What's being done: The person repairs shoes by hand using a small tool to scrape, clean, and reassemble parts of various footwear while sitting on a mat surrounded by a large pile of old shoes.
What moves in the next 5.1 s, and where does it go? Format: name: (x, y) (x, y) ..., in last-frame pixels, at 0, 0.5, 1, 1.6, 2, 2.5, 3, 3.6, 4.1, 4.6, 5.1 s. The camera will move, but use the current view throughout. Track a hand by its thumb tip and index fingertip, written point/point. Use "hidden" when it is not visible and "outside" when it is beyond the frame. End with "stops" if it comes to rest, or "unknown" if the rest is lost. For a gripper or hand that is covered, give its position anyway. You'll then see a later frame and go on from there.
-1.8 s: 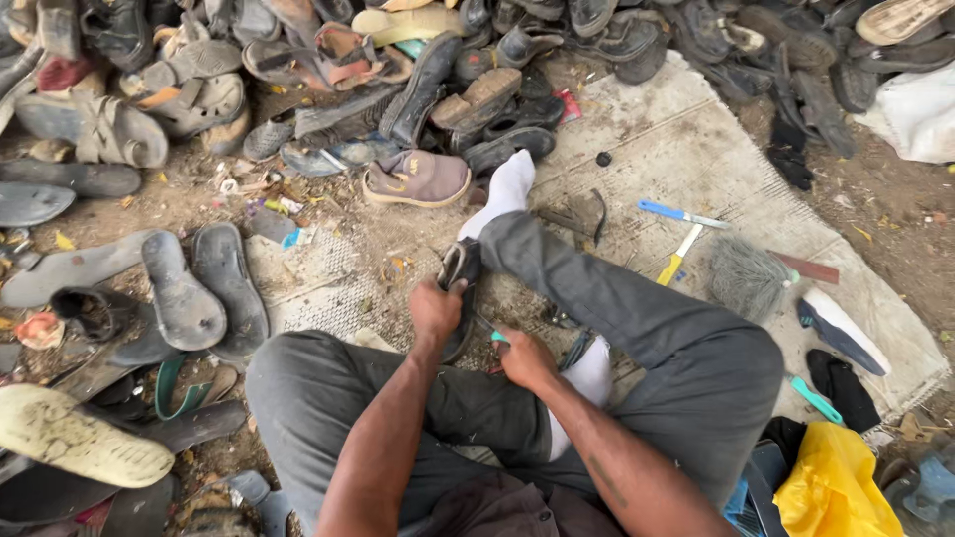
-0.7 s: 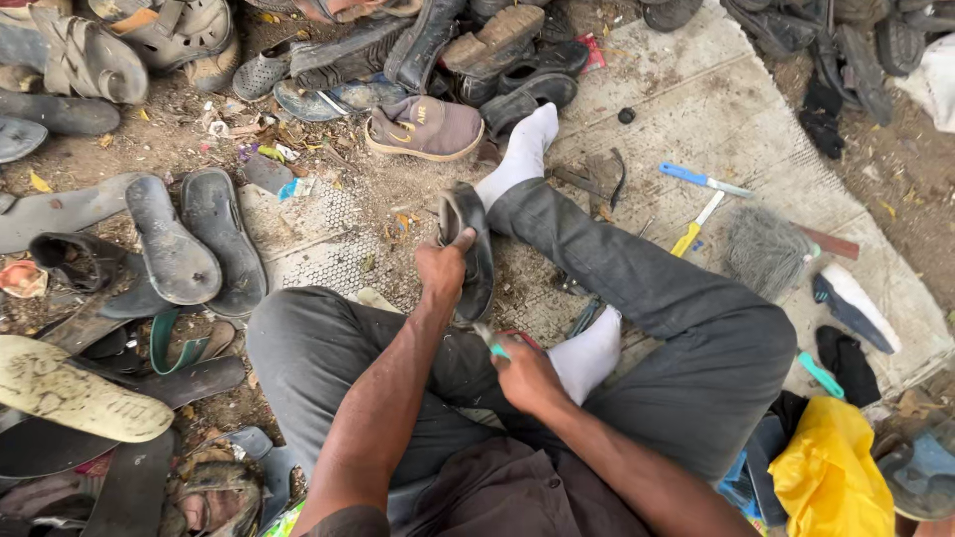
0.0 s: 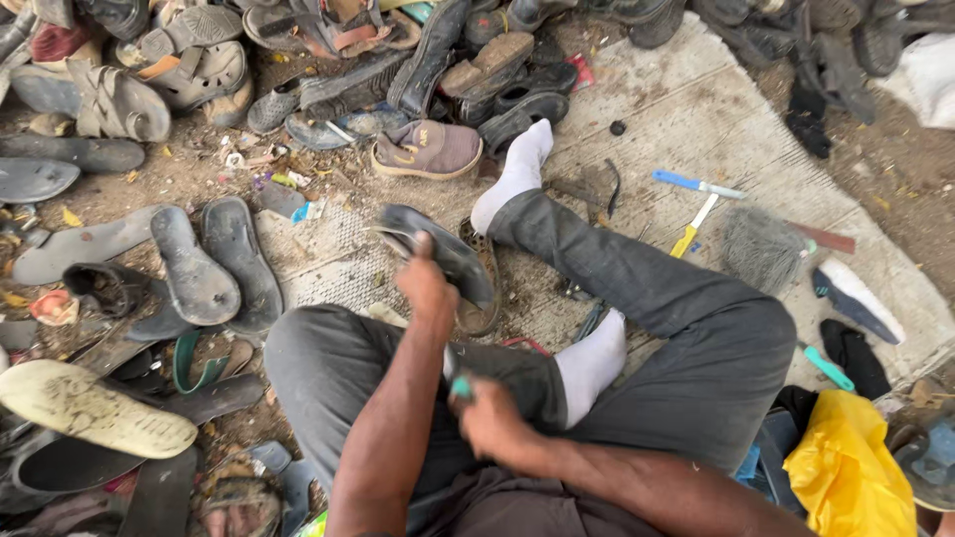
teal-handled knife: (458, 382) (509, 306) (566, 331) (614, 216) (566, 245) (572, 247) (604, 270) (552, 326) (493, 319) (531, 326) (515, 282)
brown shoe sole: (479, 291) (479, 291) (513, 355) hidden hidden hidden hidden hidden hidden hidden hidden
mauve slip-on shoe: (428, 149) (428, 149) (428, 149) (428, 149) (426, 140) (429, 164) (471, 255) (436, 255) (444, 259) (449, 256) (440, 251)
left hand: (418, 236)/(420, 235) (159, 319)/(133, 314) (379, 243)/(376, 235) (411, 235)/(403, 230) (445, 175)/(428, 148) (417, 179)/(405, 162) (460, 289)/(466, 273) (449, 266)/(447, 278) (459, 272)/(462, 281) (463, 293)/(450, 285) (453, 277)/(447, 276)
right hand: (456, 390)/(454, 378) (488, 319)/(505, 318) (551, 343)/(558, 346) (610, 228)/(621, 214) (572, 247)/(581, 222) (581, 239)/(587, 220) (605, 279)/(615, 250) (539, 340)/(554, 339) (492, 333)/(498, 341) (536, 334)/(538, 324) (517, 295)/(518, 280)

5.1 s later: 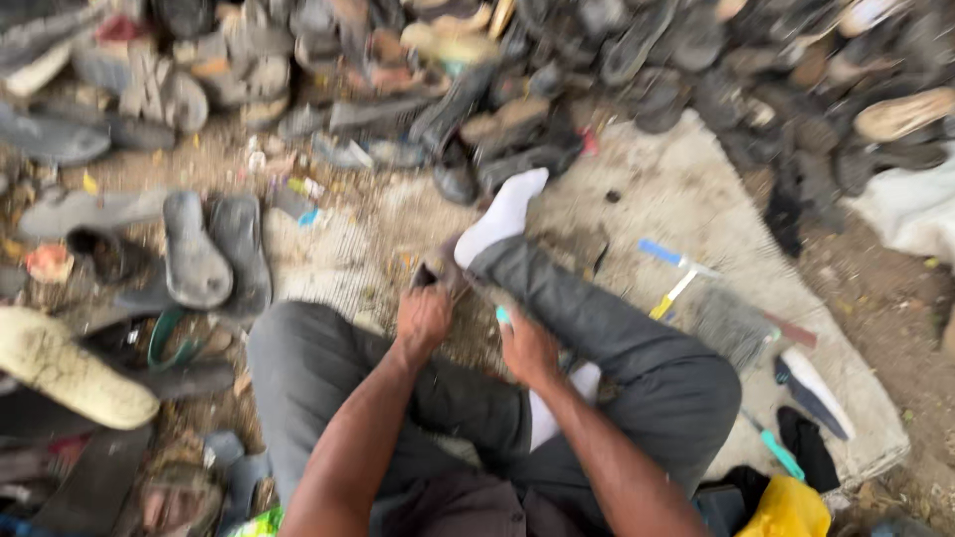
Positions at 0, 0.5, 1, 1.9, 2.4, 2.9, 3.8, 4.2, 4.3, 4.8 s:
teal-handled knife: (501, 313) (453, 295) (455, 298) (462, 313) (457, 313) (496, 343) (502, 341) (495, 354) (490, 347) (485, 349)
mauve slip-on shoe: (437, 276) (438, 269) (441, 265) (449, 261) (455, 259) (459, 271) (485, 278) stops
left hand: (446, 302)/(440, 301) (440, 299)/(438, 305) (442, 299)/(441, 302) (451, 301)/(448, 298) (454, 297)/(457, 293) (444, 280)/(441, 295) (504, 311)/(498, 308) (496, 304)/(495, 297) (497, 305)/(494, 299) (499, 294)/(497, 295)
right hand: (501, 325)/(505, 312) (461, 301)/(463, 298) (468, 312)/(467, 303) (470, 330)/(470, 332) (460, 334)/(456, 345) (498, 361)/(491, 370) (505, 344)/(500, 357) (491, 360)/(485, 372) (488, 349)/(484, 365) (483, 363)/(487, 364)

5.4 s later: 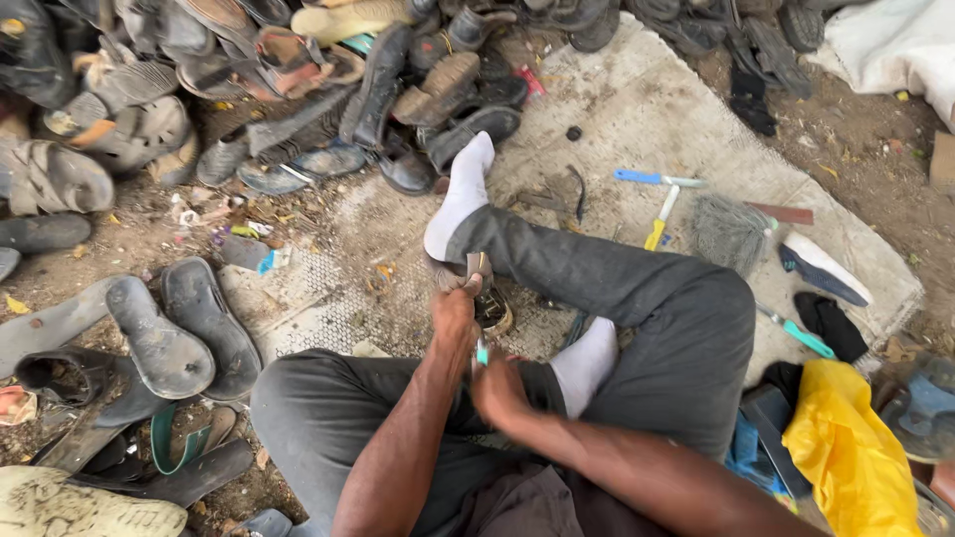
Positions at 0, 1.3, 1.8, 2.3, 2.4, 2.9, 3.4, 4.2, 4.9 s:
teal-handled knife: (480, 349) (508, 355) (495, 305) (490, 342) (484, 343) (481, 308) (488, 337) (475, 320) (520, 342)
mauve slip-on shoe: (466, 282) (467, 286) (450, 294) (443, 305) (442, 302) (442, 298) (443, 292) (435, 294) (448, 284)
left hand: (478, 275)/(475, 276) (466, 312)/(468, 312) (469, 292)/(463, 288) (463, 290)/(462, 287) (463, 288)/(462, 287) (462, 281)/(459, 282) (451, 284)/(450, 286) (441, 282)/(436, 280) (482, 295)/(454, 299)
right hand: (478, 372)/(485, 364) (509, 366)/(504, 373) (494, 313)/(499, 314) (487, 350)/(495, 352) (480, 346)/(489, 346) (483, 316)/(486, 310) (486, 348)/(495, 345) (475, 337)/(482, 343) (517, 360)/(518, 363)

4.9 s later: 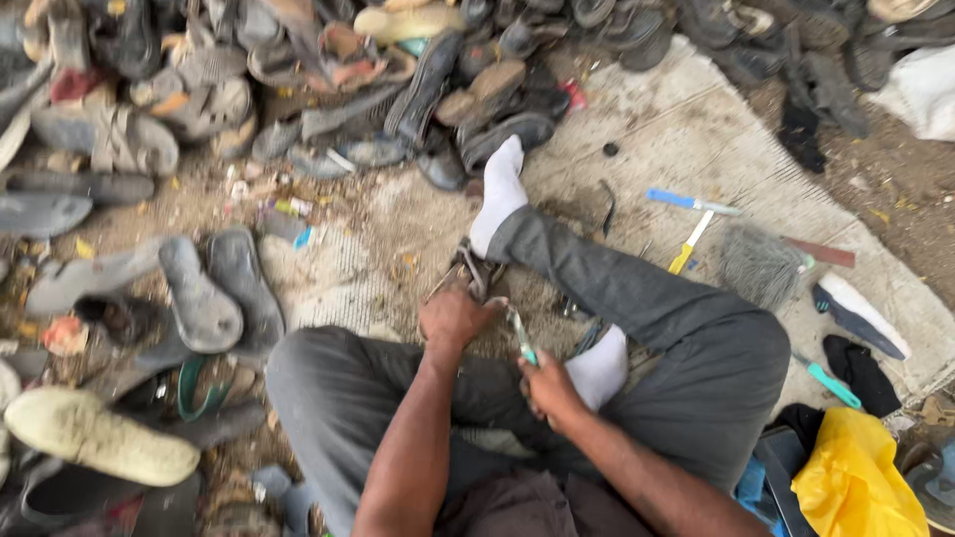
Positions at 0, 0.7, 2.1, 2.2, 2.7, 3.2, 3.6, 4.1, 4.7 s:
teal-handled knife: (525, 346) (512, 315) (518, 359) (525, 370) (527, 379) (523, 366) (513, 371) (536, 351) (505, 344)
left hand: (494, 296)/(466, 297) (477, 281)/(468, 277) (452, 277)/(465, 292) (454, 277)/(469, 292) (457, 277)/(473, 291) (449, 277)/(470, 302) (447, 278)/(470, 302) (442, 274)/(463, 296) (442, 280)/(462, 307)
right hand: (520, 362)/(521, 366) (515, 322)/(511, 298) (524, 380)/(516, 335) (530, 390)/(524, 350) (526, 392)/(526, 356) (519, 385)/(527, 345) (507, 389)/(521, 348) (534, 374)/(542, 331) (498, 360)/(509, 329)

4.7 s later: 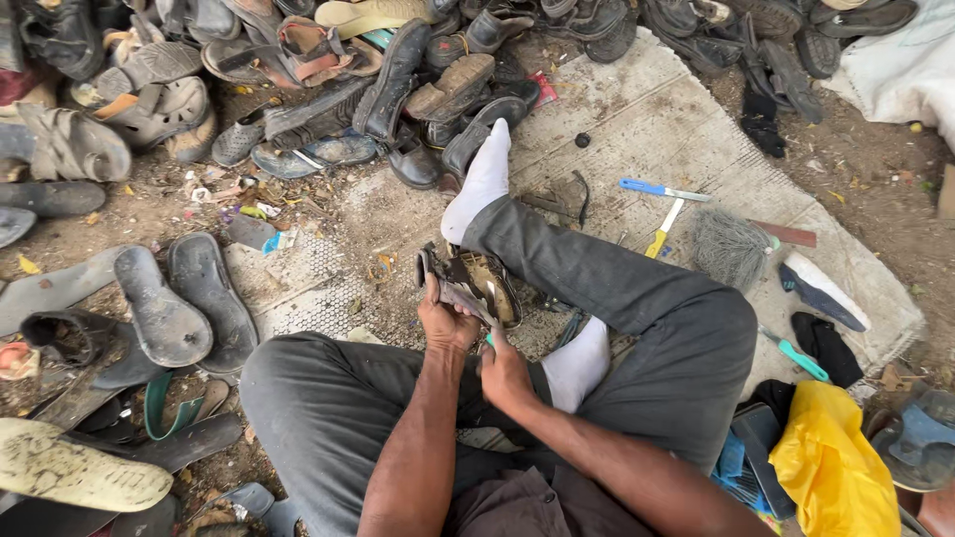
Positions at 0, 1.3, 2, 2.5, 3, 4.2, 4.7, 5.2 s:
teal-handled knife: (489, 336) (446, 260) (466, 320) (480, 327) (462, 310) (516, 280) (517, 334) (843, 9)
mauve slip-on shoe: (452, 291) (420, 272) (415, 304) (409, 313) (414, 328) hidden hidden hidden
tan cream-edged shoe sole: (489, 286) (489, 286) (489, 286) (489, 286) (489, 286) (483, 282) (462, 352) outside
left hand: (422, 273)/(444, 300) (440, 267)/(431, 274) (413, 278)/(409, 291) (407, 287)/(399, 297) (454, 335)/(427, 335) (165, 469)/(145, 475) (286, 325)/(262, 313) (388, 256)/(374, 248)
right hand: (483, 352)/(492, 320) (462, 282)/(450, 255) (484, 340)/(469, 305) (498, 343)/(478, 312) (486, 329)/(461, 300) (492, 301)/(497, 308) (497, 367)/(504, 363) (737, 49)/(731, 49)

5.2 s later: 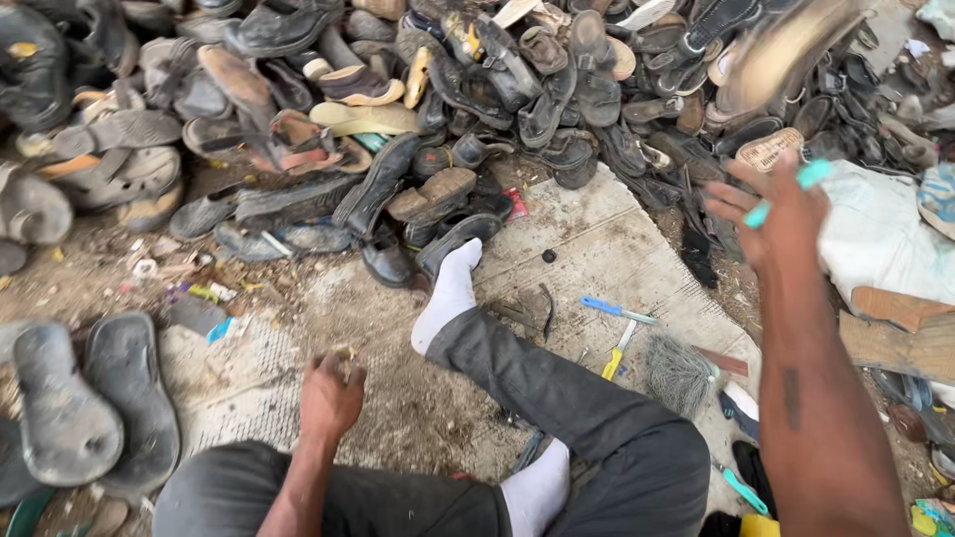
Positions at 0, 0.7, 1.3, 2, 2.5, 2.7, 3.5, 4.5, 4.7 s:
teal-handled knife: (776, 200) (451, 216) (421, 361) (479, 427) (455, 398) (428, 378) (455, 409) (426, 408) (428, 406)
black strapped sandal: (458, 240) (451, 233) (388, 400) (420, 374) (411, 370) (415, 364) stops
left hand: (359, 368)/(342, 357) (372, 352)/(360, 348) (327, 355)/(321, 351) (426, 407)/(402, 392) (414, 387)/(401, 389) (415, 386)/(401, 387) (410, 374)/(400, 375) stops
right hand: (696, 215)/(689, 212) (471, 219)/(459, 210) (422, 370)/(426, 358) (479, 441)/(489, 436) (461, 413)/(464, 399) (440, 391)/(440, 387) (459, 429)/(463, 416) (428, 413)/(427, 422) (427, 413)/(422, 422)

